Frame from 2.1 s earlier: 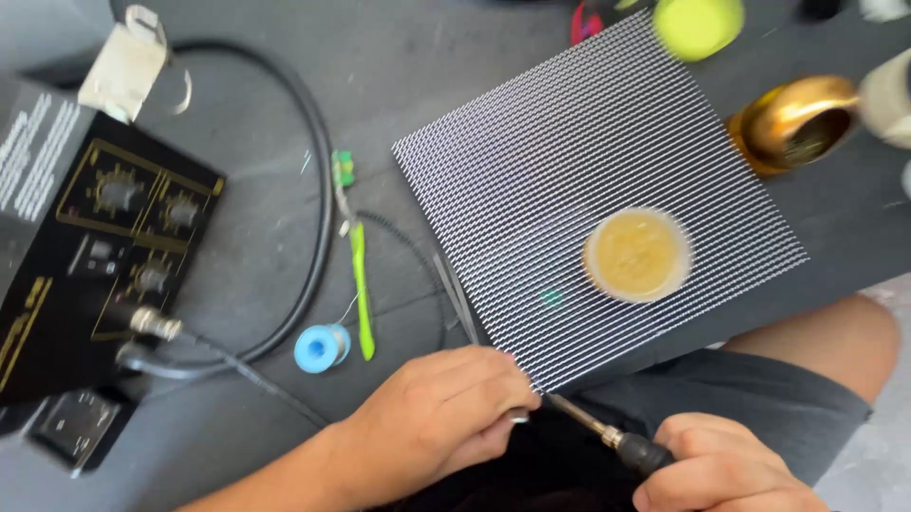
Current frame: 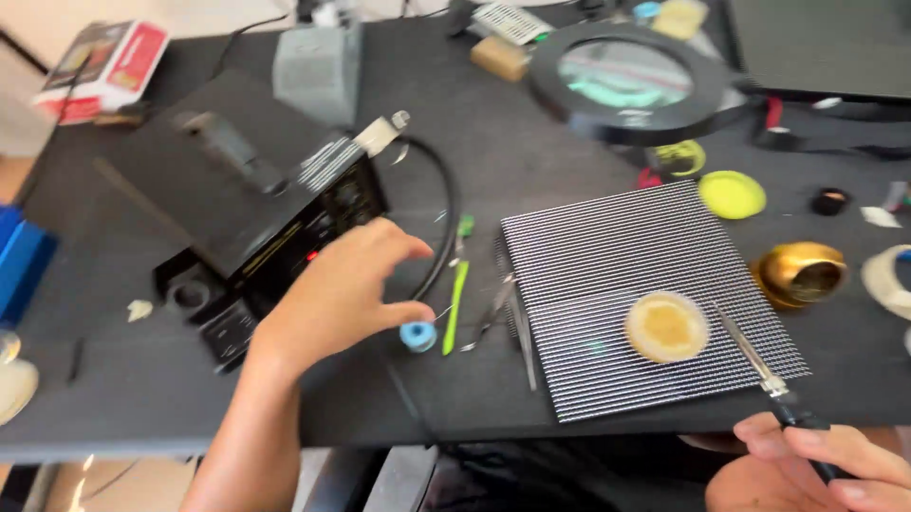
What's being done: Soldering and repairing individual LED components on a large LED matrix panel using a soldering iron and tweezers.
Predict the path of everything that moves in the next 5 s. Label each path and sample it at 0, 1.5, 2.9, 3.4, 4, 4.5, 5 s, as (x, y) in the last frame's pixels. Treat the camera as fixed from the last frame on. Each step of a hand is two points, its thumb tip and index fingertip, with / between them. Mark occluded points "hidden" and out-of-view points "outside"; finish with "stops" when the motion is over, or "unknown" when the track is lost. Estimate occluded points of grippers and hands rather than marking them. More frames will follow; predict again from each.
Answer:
soldering iron with black handle: (786, 405) (889, 450) (829, 420) (867, 406) (801, 411) (812, 429) (811, 432)
blue spool of solder wire: (417, 336) (620, 323) (616, 324) (616, 320) (625, 321) stops
left hand: (433, 322)/(429, 263) (727, 349)/(723, 345) (694, 338)/(680, 336) (680, 329)/(683, 330) (695, 322)/(691, 324) (690, 324)/(683, 323) (689, 328)/(683, 327)
right hand: (847, 486)/(791, 445) outside outside/(901, 473) outside (859, 454)/(852, 433) (878, 472)/(859, 452) (875, 473)/(852, 453)

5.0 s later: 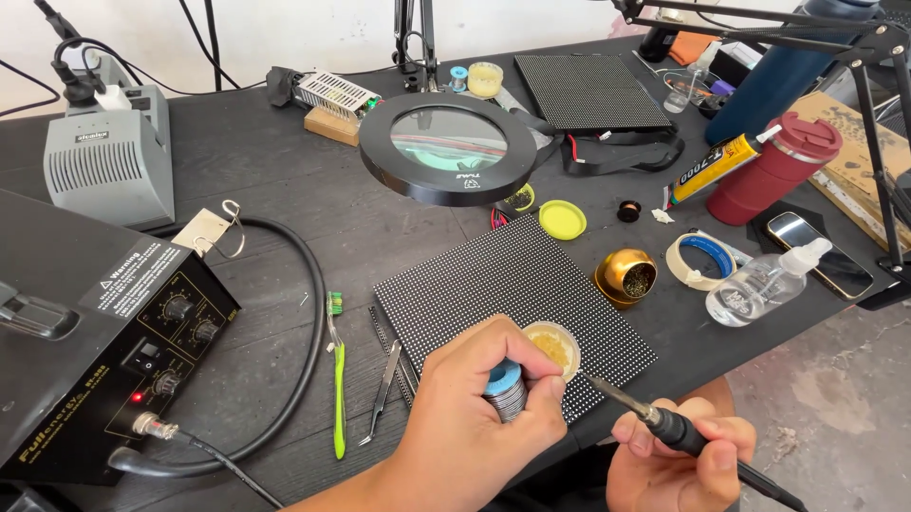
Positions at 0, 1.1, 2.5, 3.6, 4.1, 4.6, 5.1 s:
soldering iron with black handle: (669, 425) (670, 428) (723, 398) (737, 408) stops
blue spool of solder wire: (503, 387) (500, 387) (467, 343) hidden hidden hidden hidden
black curved tweezers: (384, 390) (384, 390) hidden (392, 369) (392, 369) (389, 372) hidden
left hand: (552, 379)/(546, 383) (551, 377)/(544, 381) (491, 367)/(497, 338) (367, 396)/(365, 366) (366, 389)/(359, 369) (363, 395)/(364, 366) (366, 396)/(365, 380)
right hand: (719, 445)/(700, 434) (720, 445)/(702, 436) (801, 436)/(760, 406) (827, 453)/(778, 422) stops

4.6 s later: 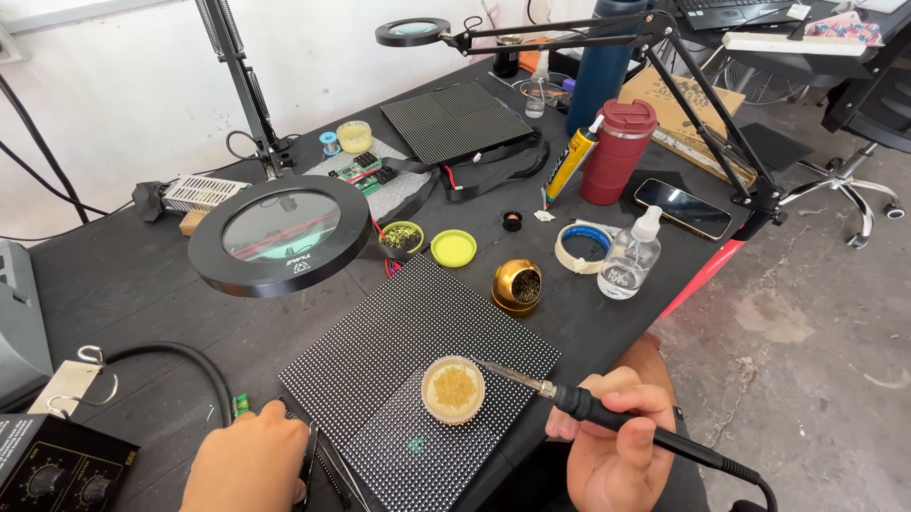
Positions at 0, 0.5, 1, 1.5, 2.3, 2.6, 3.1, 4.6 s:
soldering iron with black handle: (571, 398) (569, 397) (572, 397) (573, 398) (576, 399) (576, 398) (575, 398) (546, 413)
black curved tweezers: (307, 458) hidden hidden hidden (310, 445) (298, 428) (313, 410) (515, 499)
left hand: (288, 491)/(283, 460) (291, 491)/(286, 475) (318, 487)/(291, 467) (317, 475)/(294, 460) (304, 471)/(279, 473) (293, 456)/(267, 450) (314, 440)/(308, 394) (496, 499)/outside
right hand: (643, 418)/(603, 403) (642, 419)/(605, 402) (646, 418)/(605, 402) (648, 420)/(607, 400) (650, 418)/(609, 402) (651, 421)/(612, 404) (649, 419)/(609, 403) (615, 458)/(579, 418)

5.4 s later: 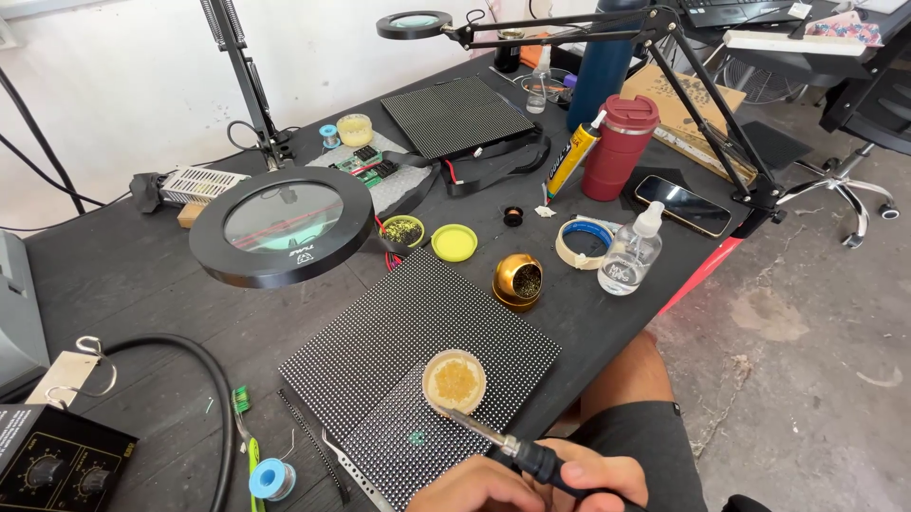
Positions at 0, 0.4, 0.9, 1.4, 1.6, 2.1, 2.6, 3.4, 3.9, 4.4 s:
soldering iron with black handle: (532, 458) (553, 423) (638, 347) (578, 393) (550, 406) (491, 494) outside outside outside outside
black curved tweezers: (465, 491) (441, 492) hidden hidden hidden (311, 511) outside outside outside outside
left hand: (528, 506)/outside (500, 500)/(497, 482) (370, 432)/(383, 413) (331, 463)/(347, 455) (339, 472)/(348, 442) (331, 511)/(328, 487) outside outside/(368, 504) outside/(366, 502) (349, 507)/(367, 500)
right hand: (616, 497)/(572, 476) (627, 469)/(589, 440) (677, 403)/(659, 371) (639, 451)/(603, 414) (599, 458)/(573, 449) outside outside outside outside outside

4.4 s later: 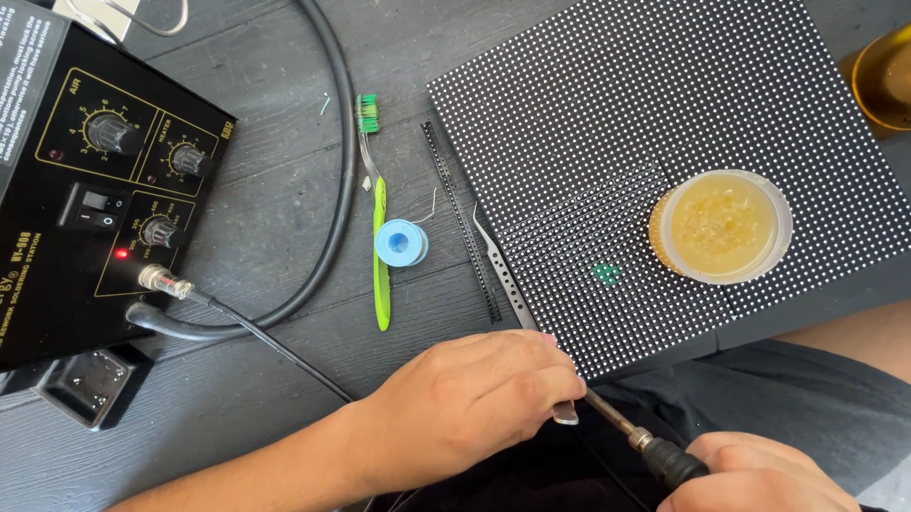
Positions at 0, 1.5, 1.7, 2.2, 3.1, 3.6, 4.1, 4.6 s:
right hand: (685, 503)/(661, 508) (683, 497)/(665, 509) (679, 498)/(662, 509) (681, 511)/outside (679, 505)/outside (681, 504)/outside (678, 511)/outside (678, 495)/(670, 509)

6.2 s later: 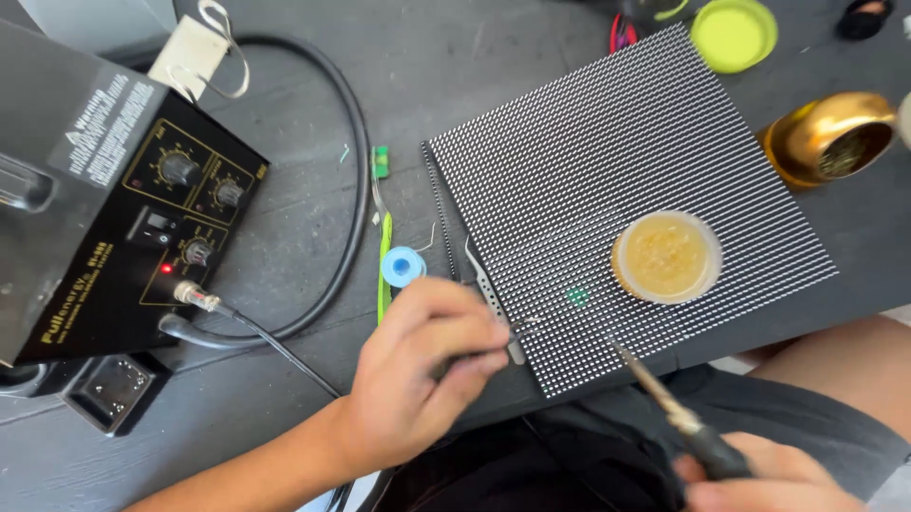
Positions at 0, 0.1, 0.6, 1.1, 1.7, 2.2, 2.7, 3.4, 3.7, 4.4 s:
soldering iron with black handle: (705, 444) (674, 438) outside (486, 506) outside (476, 480) (484, 474) (474, 466) (480, 470) (497, 474)
black curved tweezers: (455, 361) (453, 402) outside (757, 454) (596, 388) (575, 376) stops
left hand: (494, 358)/(499, 335) (491, 376)/(497, 355) outside outside outside (443, 469)/(478, 476) (432, 486)/(485, 473) (447, 458)/(490, 464) (429, 471)/(496, 461) (433, 481)/(510, 469)
right hand: outside/(678, 485) outside/(660, 488) outside outside/(708, 388) (562, 400)/(539, 387) (544, 394)/(528, 385) stops

